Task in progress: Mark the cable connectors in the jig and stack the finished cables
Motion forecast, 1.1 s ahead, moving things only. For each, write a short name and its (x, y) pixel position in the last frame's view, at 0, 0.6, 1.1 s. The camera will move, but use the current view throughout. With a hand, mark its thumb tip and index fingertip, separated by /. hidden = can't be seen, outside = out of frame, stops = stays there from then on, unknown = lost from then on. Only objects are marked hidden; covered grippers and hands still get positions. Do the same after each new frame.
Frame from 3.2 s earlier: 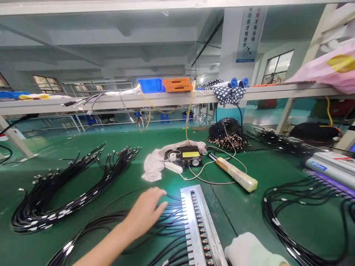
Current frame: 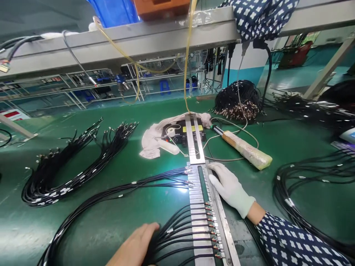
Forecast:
left hand: outside/(160, 227) (175, 253)/(161, 257) unknown

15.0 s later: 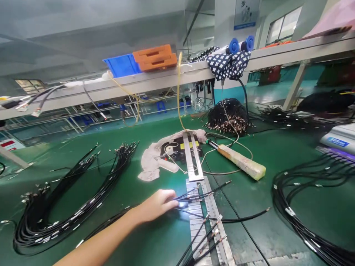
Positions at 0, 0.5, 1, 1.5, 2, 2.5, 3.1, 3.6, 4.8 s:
bunch of black cables: (114, 219) (117, 214) (110, 212) (109, 216) (109, 216) (129, 203) (110, 232) stops
black cable with connector: hidden hidden hidden hidden (157, 192) (173, 196) (153, 239) (166, 213) (167, 209)
left hand: (178, 201)/(173, 206) (166, 209)/(169, 203) (147, 206)/(151, 203) (163, 199)/(166, 194) (162, 189)/(162, 193) (186, 195)/(185, 196) (164, 223)/(159, 230) (182, 204)/(184, 207) (179, 201)/(189, 200)

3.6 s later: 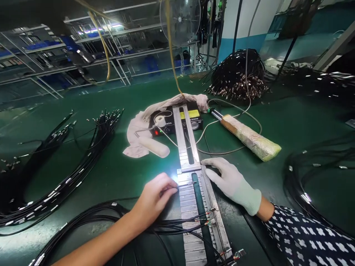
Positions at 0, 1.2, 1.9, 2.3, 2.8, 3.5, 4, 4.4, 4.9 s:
black cable with connector: (158, 192) (160, 187) (137, 192) stops
black cable with connector: hidden hidden (172, 219) (165, 192) (168, 186) (171, 184) (162, 192) (164, 189) (164, 192)
left hand: (176, 188)/(178, 191) (172, 184)/(184, 182) (182, 216)/(183, 215) (176, 191)/(181, 193) (177, 187)/(185, 186) (172, 189)/(186, 186) (170, 199)/(183, 189) (172, 198)/(183, 188) (181, 195)/(191, 186)
right hand: (207, 169)/(202, 165) (207, 168)/(202, 166) (206, 169)/(202, 168) (206, 170)/(202, 169) (206, 169)/(202, 168) (206, 168)/(202, 168) (208, 176)/(203, 173) stops

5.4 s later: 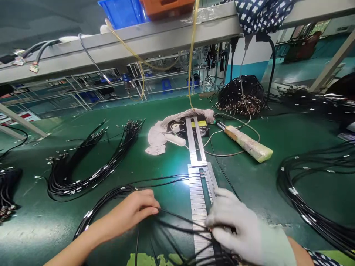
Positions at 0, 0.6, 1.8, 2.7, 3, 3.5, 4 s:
black cable with connector: (164, 211) (179, 191) (180, 179) (189, 175) stops
black cable with connector: hidden hidden hidden (174, 189) (180, 186) (183, 179) (184, 181)
left hand: (159, 207)/(160, 214) (187, 191)/(192, 191) (194, 184)/(202, 180) (172, 189)/(175, 192) (184, 190)/(189, 191) (187, 180)/(195, 180) (183, 185)/(195, 183)
right hand: (216, 226)/(210, 229) (219, 168)/(214, 170) (217, 170)/(213, 171) (219, 177)/(215, 179) stops

